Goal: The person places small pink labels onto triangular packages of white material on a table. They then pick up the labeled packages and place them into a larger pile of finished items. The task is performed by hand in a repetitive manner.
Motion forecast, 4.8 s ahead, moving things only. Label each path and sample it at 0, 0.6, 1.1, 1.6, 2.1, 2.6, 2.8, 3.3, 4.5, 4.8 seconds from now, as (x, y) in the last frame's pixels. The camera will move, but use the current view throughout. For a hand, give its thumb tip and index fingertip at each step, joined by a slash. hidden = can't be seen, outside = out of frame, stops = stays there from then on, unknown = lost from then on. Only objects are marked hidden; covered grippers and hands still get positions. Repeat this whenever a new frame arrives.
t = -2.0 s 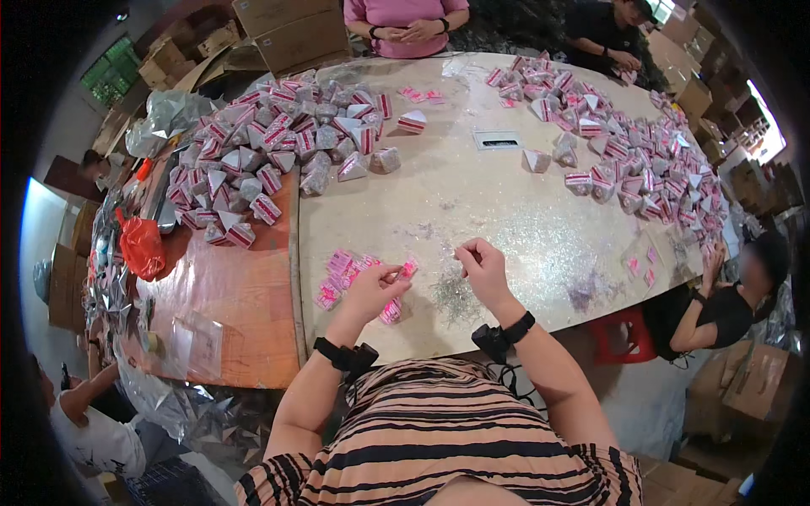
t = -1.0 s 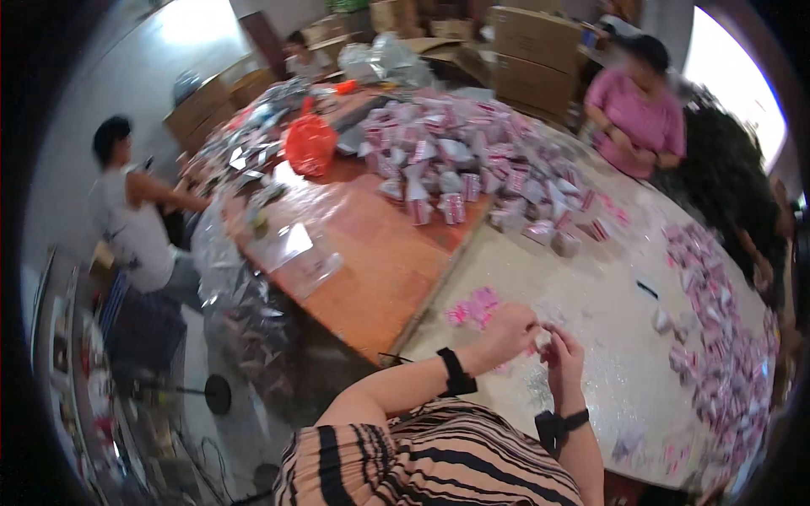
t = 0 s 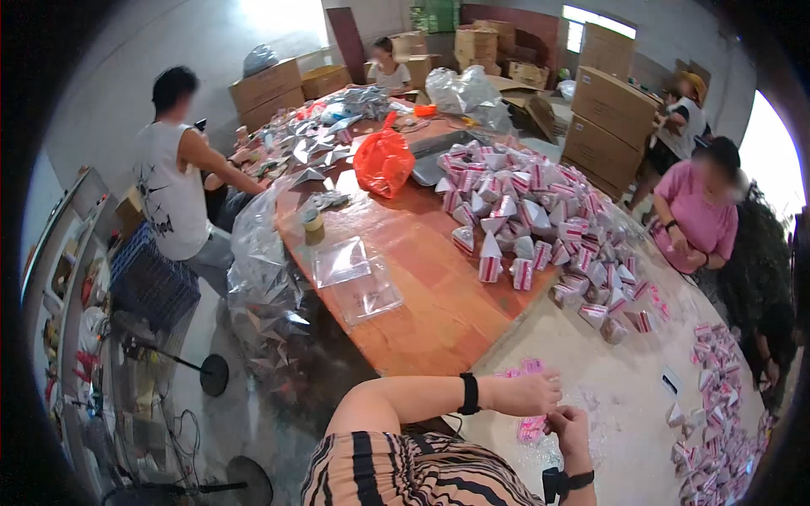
triangular cake-slice package with pink stripes: (489, 268) (489, 268) (496, 267) (519, 308) (531, 334) (541, 337) (550, 340) (555, 349) (564, 373) (567, 373)
small pink label: (551, 403) (545, 384) hidden hidden hidden hidden hidden hidden hidden hidden
thin silver string loop: hidden hidden hidden (553, 354) (549, 352) (550, 357) (552, 359) (554, 365) (561, 386) (565, 388)
left hand: (544, 409)/(545, 406) (537, 394)/(535, 399) (503, 271)/(490, 257) (510, 309)/(508, 300) (523, 347)/(523, 323) (532, 357)/(535, 326) (537, 360)/(546, 330) (541, 369)/(552, 341) (564, 380)/(568, 352) (567, 382)/(570, 352)
right hand: (551, 413)/(549, 416) (543, 402)/(543, 399) (553, 405)/(555, 401) (555, 361)/(557, 358) (548, 361)/(552, 363) (549, 368)/(553, 368) (551, 370)/(556, 372) (554, 379)/(556, 380) (559, 400)/(561, 397) (562, 400)/(563, 398)

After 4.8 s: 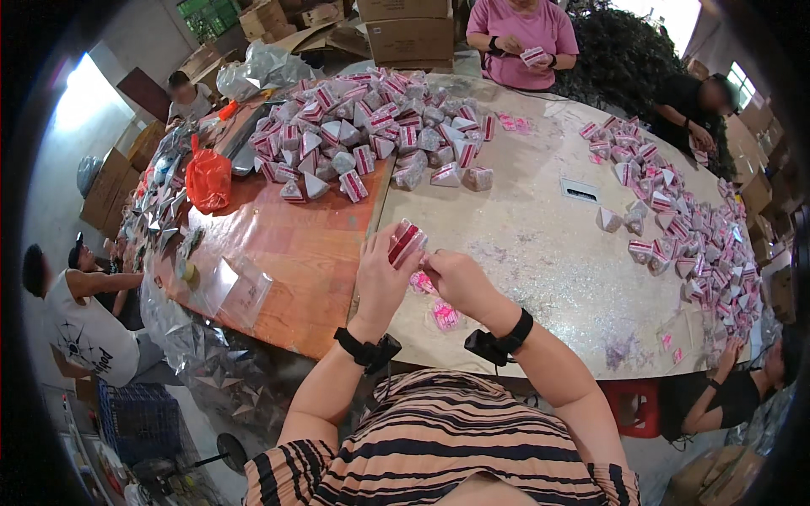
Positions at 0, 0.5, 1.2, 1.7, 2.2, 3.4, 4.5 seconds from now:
triangular cake-slice package with pink stripes: (406, 245) (437, 259) (564, 272) hidden hidden hidden hidden
small pink label: hidden (453, 282) (573, 290) hidden hidden hidden hidden
small pink label: hidden hidden hidden hidden hidden (445, 297) (432, 273)
thin silver string loop: hidden hidden hidden hidden hidden (521, 309) (440, 249)
left hand: (418, 252)/(398, 224) (442, 263)/(433, 249) (439, 320)/(435, 303) (436, 318)/(438, 285) (432, 310)/(430, 298) (452, 314)/(445, 286) (427, 293)/(424, 252)
right hand: (429, 272)/(431, 269) (451, 285)/(458, 290) (575, 275)/(575, 282) (567, 320)/(567, 314) (516, 327)/(516, 321) (520, 316)/(523, 315) (445, 249)/(444, 247)

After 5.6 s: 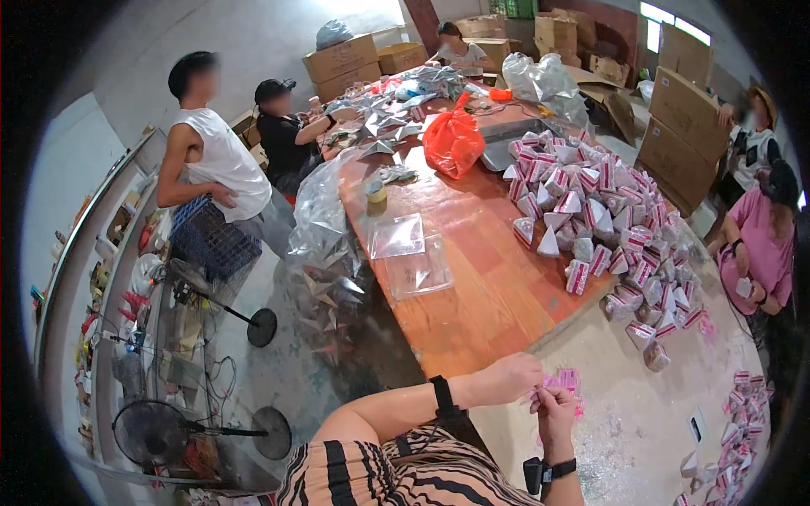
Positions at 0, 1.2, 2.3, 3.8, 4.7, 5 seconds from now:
triangular cake-slice package with pink stripes: (577, 277) (577, 277) (574, 294) (588, 345) (592, 352) (595, 352)
thin silver string loop: (538, 388) hidden hidden (607, 377) (632, 377) (631, 380)
left hand: (533, 391)/(532, 386) (539, 393)/(534, 394) (566, 289)/(575, 279) (585, 346)/(590, 327) (589, 364)/(594, 335) (600, 367)/(599, 344)
right hand: (542, 390)/(542, 392) (542, 401)/(542, 394) (547, 422)/(551, 420) (606, 386)/(608, 384) (598, 392)/(604, 394) (600, 398)/(606, 398)

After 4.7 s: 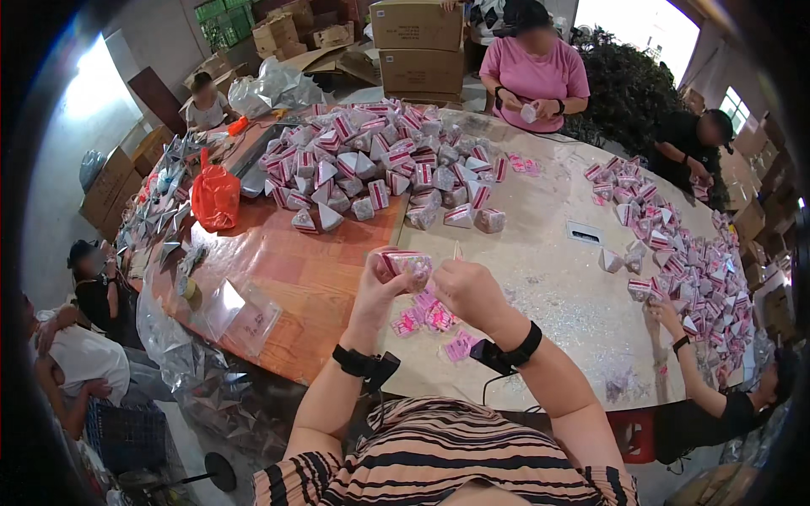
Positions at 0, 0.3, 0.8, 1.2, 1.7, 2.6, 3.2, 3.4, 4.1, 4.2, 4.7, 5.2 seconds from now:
triangular cake-slice package with pink stripes: (405, 266) (407, 263) (421, 264) (425, 270) (426, 275) (426, 276) (429, 280) (427, 284) (429, 288) (429, 288) (426, 290) (422, 290)
thin silver string loop: (456, 253) (458, 256) (462, 258) (465, 263) (447, 284) (446, 283) hidden hidden hidden hidden hidden hidden
left hand: (412, 275)/(399, 252) (422, 270)/(408, 254) (427, 275)/(404, 259) (433, 287)/(411, 260) (431, 287)/(409, 264) (428, 286)/(407, 266) (426, 291)/(406, 264) (427, 292)/(407, 265) (429, 292)/(407, 267) stops
right hand: (437, 288)/(444, 285) (446, 291)/(450, 286) (450, 294)/(456, 289) (452, 294)/(457, 290) (451, 292)/(458, 292) (454, 290)/(454, 286) (456, 295)/(457, 293) stops

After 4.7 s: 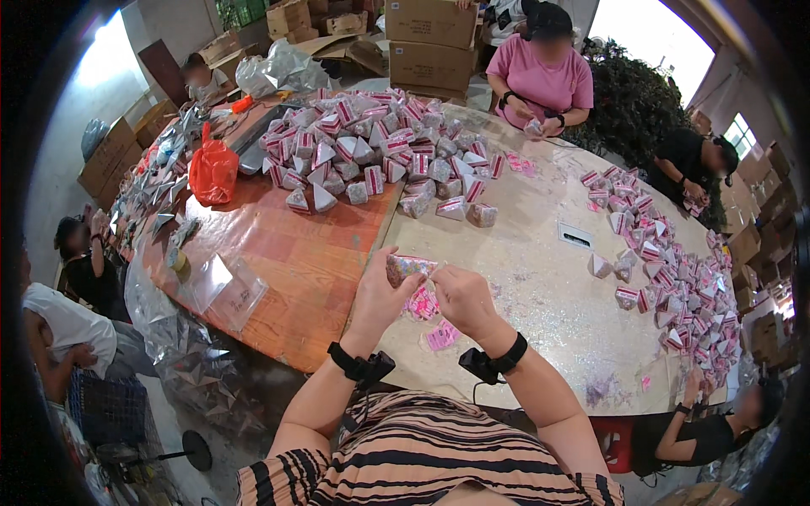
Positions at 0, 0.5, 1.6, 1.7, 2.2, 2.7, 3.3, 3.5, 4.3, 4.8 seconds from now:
triangular cake-slice package with pink stripes: (409, 269) (405, 270) (403, 278) (403, 279) (403, 283) stops
left hand: (418, 278)/(393, 252) (418, 278)/(388, 251) (415, 286)/(391, 263) (414, 284)/(391, 266) (409, 285)/(398, 276) (421, 286)/(396, 278) (419, 286)/(397, 279) (418, 286)/(397, 280) (420, 291)/(392, 278) (421, 295)/(392, 280)
right hand: (439, 286)/(440, 285) (439, 286)/(438, 284) (435, 296)/(433, 293) (435, 296)/(435, 294) (433, 299)/(433, 298) (433, 305)/(435, 298) (439, 302)/(440, 299) (440, 302)/(440, 299) (434, 303)/(437, 304) (436, 307)/(437, 307)

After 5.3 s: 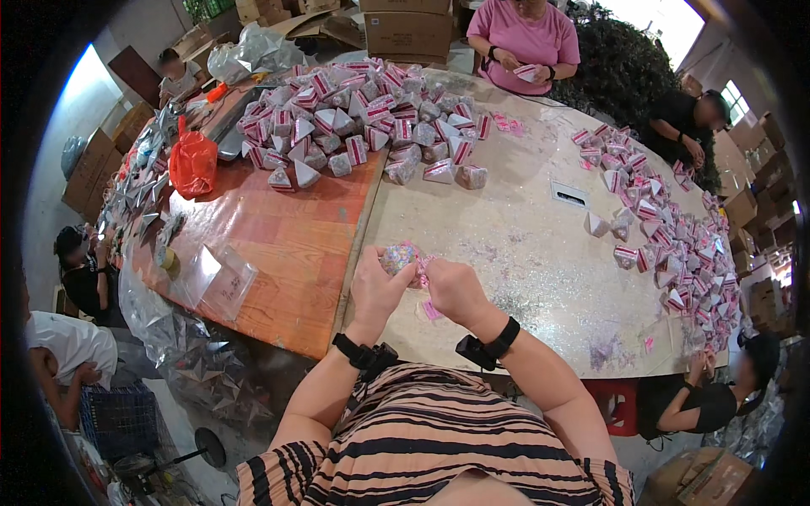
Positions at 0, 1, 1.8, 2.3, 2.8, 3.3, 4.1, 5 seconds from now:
left hand: (414, 266)/(383, 254) (417, 266)/(389, 251) (412, 264)/(390, 255) (414, 264)/(387, 250) (418, 262)/(388, 242) (422, 262)/(391, 239) (423, 258)/(394, 237) (428, 263)/(400, 242)

